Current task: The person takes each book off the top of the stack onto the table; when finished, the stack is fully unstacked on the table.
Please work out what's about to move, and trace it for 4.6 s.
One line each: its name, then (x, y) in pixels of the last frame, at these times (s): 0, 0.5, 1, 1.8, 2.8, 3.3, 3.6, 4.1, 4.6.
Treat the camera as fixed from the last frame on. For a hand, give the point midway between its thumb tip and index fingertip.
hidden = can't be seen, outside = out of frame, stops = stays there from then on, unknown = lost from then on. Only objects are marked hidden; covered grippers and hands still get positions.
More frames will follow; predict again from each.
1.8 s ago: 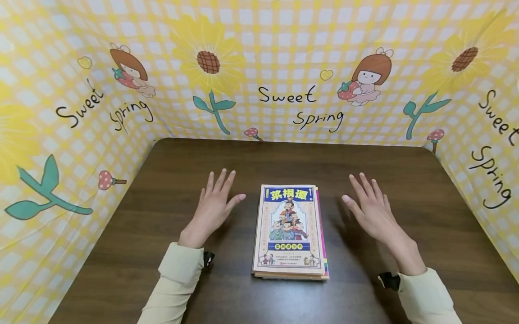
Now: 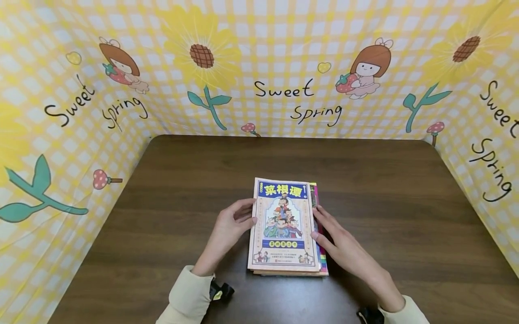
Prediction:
cream book with blue title banner: (283, 222) (283, 222) (277, 220) (272, 211) (259, 187) (250, 174) (243, 168) (229, 160) (225, 161)
left hand: (248, 209) (250, 210) (245, 207) (240, 198) (228, 177) (219, 166) (212, 160) (200, 153) (197, 152)

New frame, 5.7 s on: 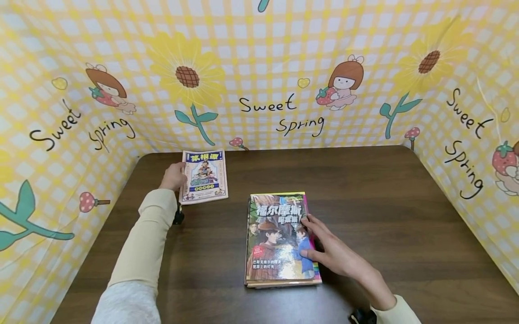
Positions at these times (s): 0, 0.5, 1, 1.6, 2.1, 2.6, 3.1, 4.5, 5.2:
Sherlock Holmes book with green forest cover: (280, 236) (280, 236) (280, 236) (280, 236) (280, 236) (280, 236) (278, 235) (270, 233) (269, 232)
left hand: (177, 169) (177, 171) (185, 175) (184, 174) (195, 171) (247, 213) (248, 220) (239, 221) (239, 219)

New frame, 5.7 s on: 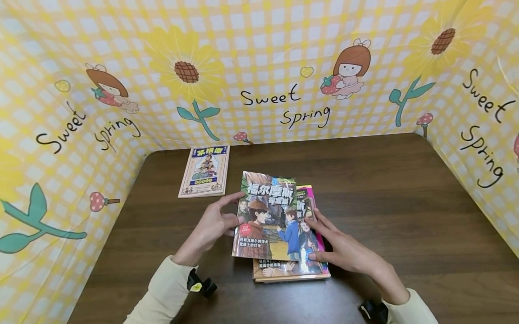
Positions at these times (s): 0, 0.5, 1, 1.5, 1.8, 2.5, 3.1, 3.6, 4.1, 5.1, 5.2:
Sherlock Holmes book with green forest cover: (268, 215) (265, 197) (265, 182) (265, 167) (258, 163) (253, 160) (251, 167) stops
left hand: (237, 205) (235, 189) (235, 174) (235, 159) (229, 155) (227, 151) (227, 159) (227, 162) (241, 169) stops

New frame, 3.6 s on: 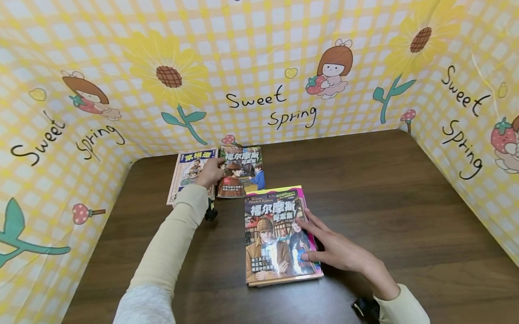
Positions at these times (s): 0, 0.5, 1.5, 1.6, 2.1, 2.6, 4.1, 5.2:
left hand: (215, 165) (230, 172) (232, 174) (232, 174) (238, 172) (247, 214) (245, 255) (247, 255)

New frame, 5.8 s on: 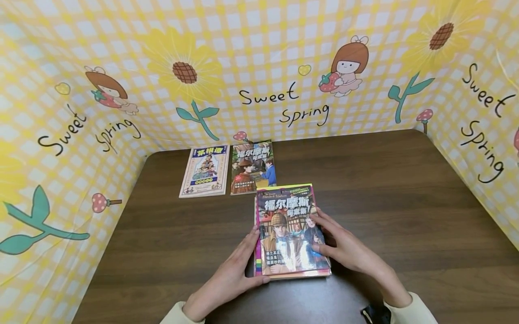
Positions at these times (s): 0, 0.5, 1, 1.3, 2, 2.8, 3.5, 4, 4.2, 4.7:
Sherlock Holmes book with dark brown cover: (291, 229) (296, 229) (297, 231) (300, 234) (301, 237) (302, 236) (303, 229) (309, 213) (312, 206) (315, 198)
right hand: (301, 228) (307, 230) (309, 231) (312, 234) (316, 233) (315, 231) (317, 222) (322, 207) (324, 203) (326, 195)

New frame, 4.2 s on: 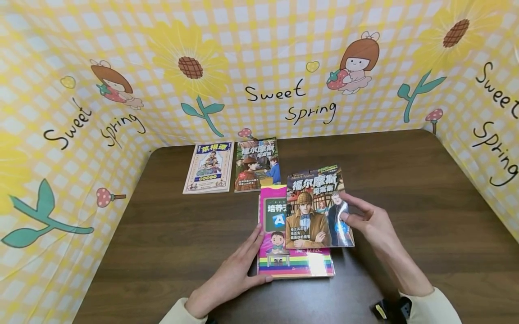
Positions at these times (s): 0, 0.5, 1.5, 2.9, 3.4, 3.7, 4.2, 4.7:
Sherlock Holmes book with dark brown cover: (317, 206) (320, 198) (321, 191) (319, 154) (315, 154) (310, 157) (308, 161) (307, 161)
right hand: (329, 203) (332, 195) (333, 187) (329, 149) (321, 148) (317, 152) (316, 160) (315, 155)

